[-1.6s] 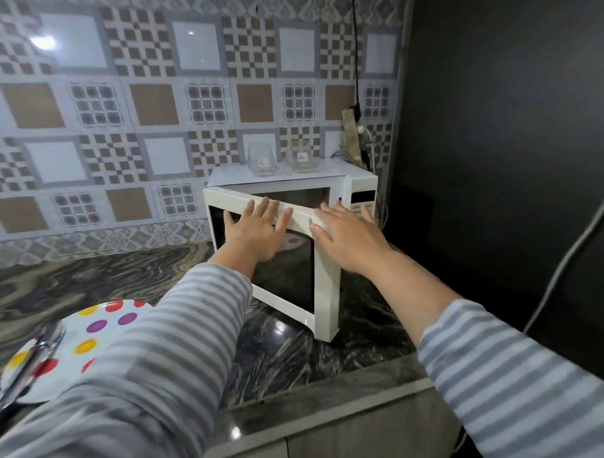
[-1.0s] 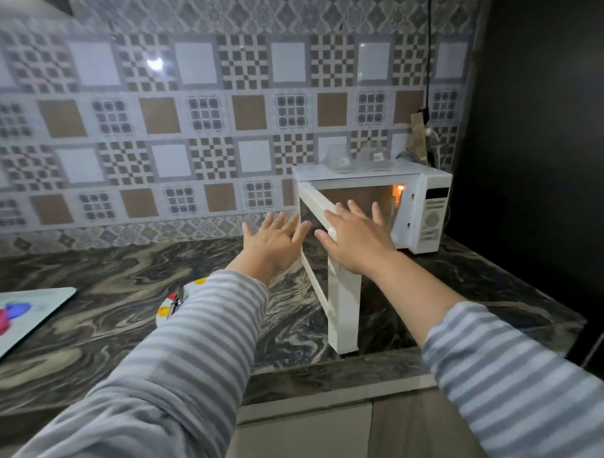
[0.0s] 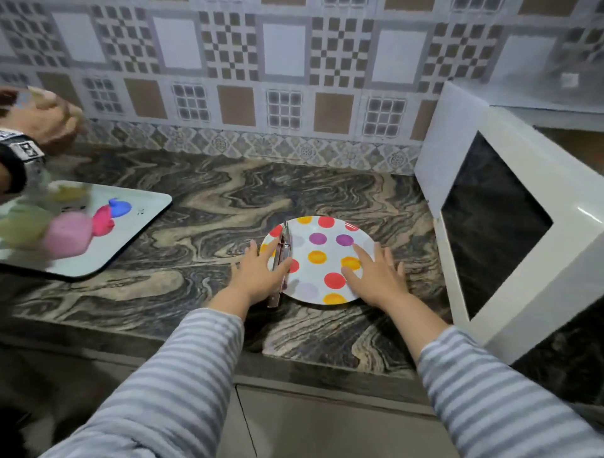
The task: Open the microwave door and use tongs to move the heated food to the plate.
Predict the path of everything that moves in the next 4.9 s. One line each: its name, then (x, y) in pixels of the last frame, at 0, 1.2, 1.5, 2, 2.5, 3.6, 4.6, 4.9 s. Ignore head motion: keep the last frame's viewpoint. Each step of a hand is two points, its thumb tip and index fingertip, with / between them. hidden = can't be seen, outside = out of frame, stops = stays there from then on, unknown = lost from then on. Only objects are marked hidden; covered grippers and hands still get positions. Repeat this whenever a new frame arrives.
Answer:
polka-dot plate: (319, 260) (311, 358) outside outside outside (581, 284) (589, 283) (589, 283)
metal tongs: (280, 263) (257, 361) outside outside outside (546, 290) (554, 290) (575, 275)
left hand: (291, 259)/(277, 237) (262, 352)/(235, 319) outside/(275, 437) outside outside/(589, 384) (554, 281)/(511, 268) (538, 289)/(514, 268) (539, 288)/(515, 266)
right hand: (343, 265)/(355, 243) (355, 376)/(379, 324) outside outside outside outside (544, 286)/(547, 283) (570, 281)/(556, 268)

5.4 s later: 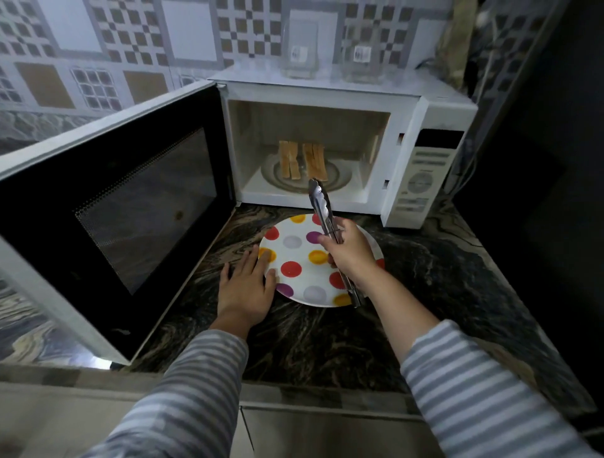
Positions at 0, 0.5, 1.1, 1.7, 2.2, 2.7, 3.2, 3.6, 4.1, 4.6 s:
metal tongs: (334, 241) (335, 246) (333, 202) (320, 179) (330, 185) (346, 237) (332, 285) (360, 270) (327, 186) (294, 179)
toasted bread sandwich: (314, 161) (314, 161) (314, 161) (314, 158) (326, 158) (328, 199) (312, 251) stops
left hand: (270, 267)/(265, 246) (269, 267)/(264, 246) (273, 268)/(267, 244) (273, 265)/(265, 241) (275, 267)/(267, 242) (275, 270)/(265, 247) (273, 270)/(263, 247) (274, 269)/(260, 243) (271, 263)/(256, 235) (271, 260)/(255, 231)
right hand: (317, 233)/(328, 219) (320, 222)/(320, 232) (319, 192)/(340, 191) (316, 180)/(326, 183) (321, 180)/(332, 187) (332, 234)/(346, 234) (322, 294)/(340, 276) (347, 290)/(362, 266) (317, 196)/(334, 202) (288, 172)/(291, 182)

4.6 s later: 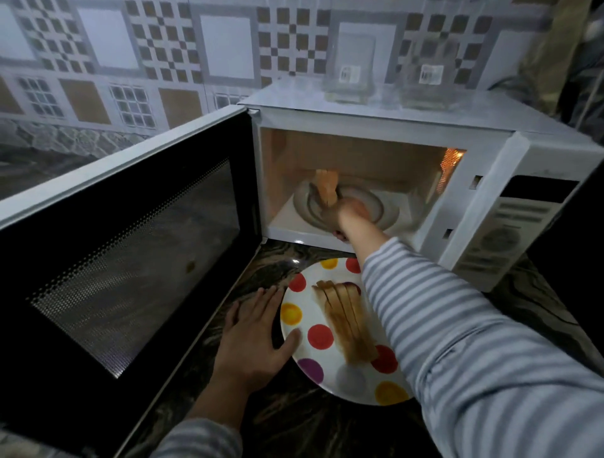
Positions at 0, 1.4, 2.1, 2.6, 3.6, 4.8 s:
metal tongs: (332, 215) (416, 342) (499, 363) outside (359, 350) (314, 347)
toasted bread sandwich: (327, 186) (401, 314) (407, 327) stops
left hand: (298, 327)/(281, 281) (301, 336)/(291, 290) (348, 336)/(306, 268) outside (315, 397)/(286, 347) (302, 318)/(291, 291)
right hand: (325, 207)/(328, 219) (415, 367)/(423, 342) (506, 415)/(514, 388) outside (398, 412)/(396, 406) (418, 322)/(417, 302)

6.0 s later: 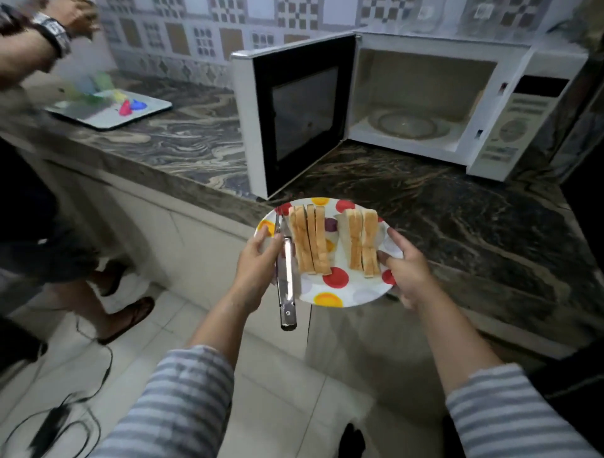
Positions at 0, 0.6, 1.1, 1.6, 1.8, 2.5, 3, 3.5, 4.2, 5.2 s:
white microwave door with dark window: (300, 111) (300, 111) (300, 111) (300, 111) (300, 111) (300, 111) (300, 111) (300, 111) (256, 86) (369, 106)
polka-dot plate: (327, 252) (210, 316) (140, 297) (147, 213) (176, 182) (248, 147) (262, 161) (269, 154) stops
metal tongs: (285, 269) (129, 374) (46, 350) (66, 226) (111, 187) (203, 134) (223, 149) (223, 149) hidden hidden
toasted bread sandwich: (310, 239) (176, 311) (103, 295) (119, 202) (153, 170) (234, 134) (250, 149) (256, 142) stops
toasted bread sandwich: (361, 241) (223, 316) (128, 291) (128, 193) (162, 161) (240, 123) (255, 137) stops
left hand: (281, 237)/(279, 226) (112, 326)/(109, 303) (21, 310)/(24, 290) (60, 193)/(68, 183) (106, 159)/(111, 154) (203, 114)/(209, 113) (220, 128)/(224, 129) (215, 134)/(224, 126) (263, 74)/(274, 64) (397, 65)/(414, 36)
right hand: (375, 249)/(384, 225) (259, 311)/(272, 272) (179, 291)/(197, 255) (169, 209)/(189, 186) (193, 176)/(210, 158) (257, 134)/(272, 127) (269, 146)/(284, 138) (271, 148)/(284, 140) (233, 56)/(242, 16) (425, 71)/(462, 25)

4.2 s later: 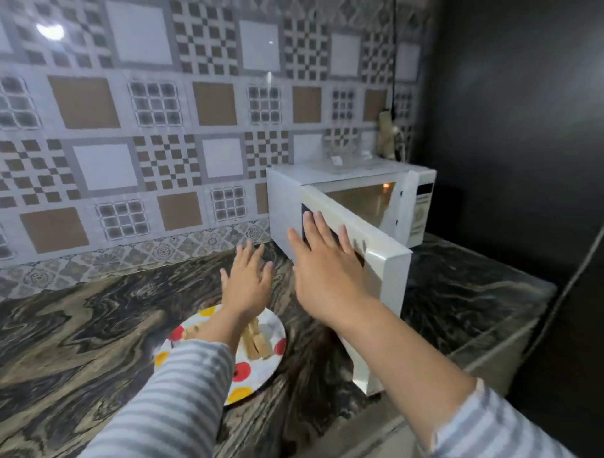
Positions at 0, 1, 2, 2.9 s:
white microwave door with dark window: (351, 279) (377, 242) (359, 220) (368, 216)
left hand: (269, 259)/(262, 242) (414, 208)/(397, 186) (391, 202)/(377, 178) (412, 228)/(386, 208)
right hand: (299, 260)/(291, 213) (435, 207)/(439, 176) (407, 188)/(410, 164) (407, 221)/(411, 193)

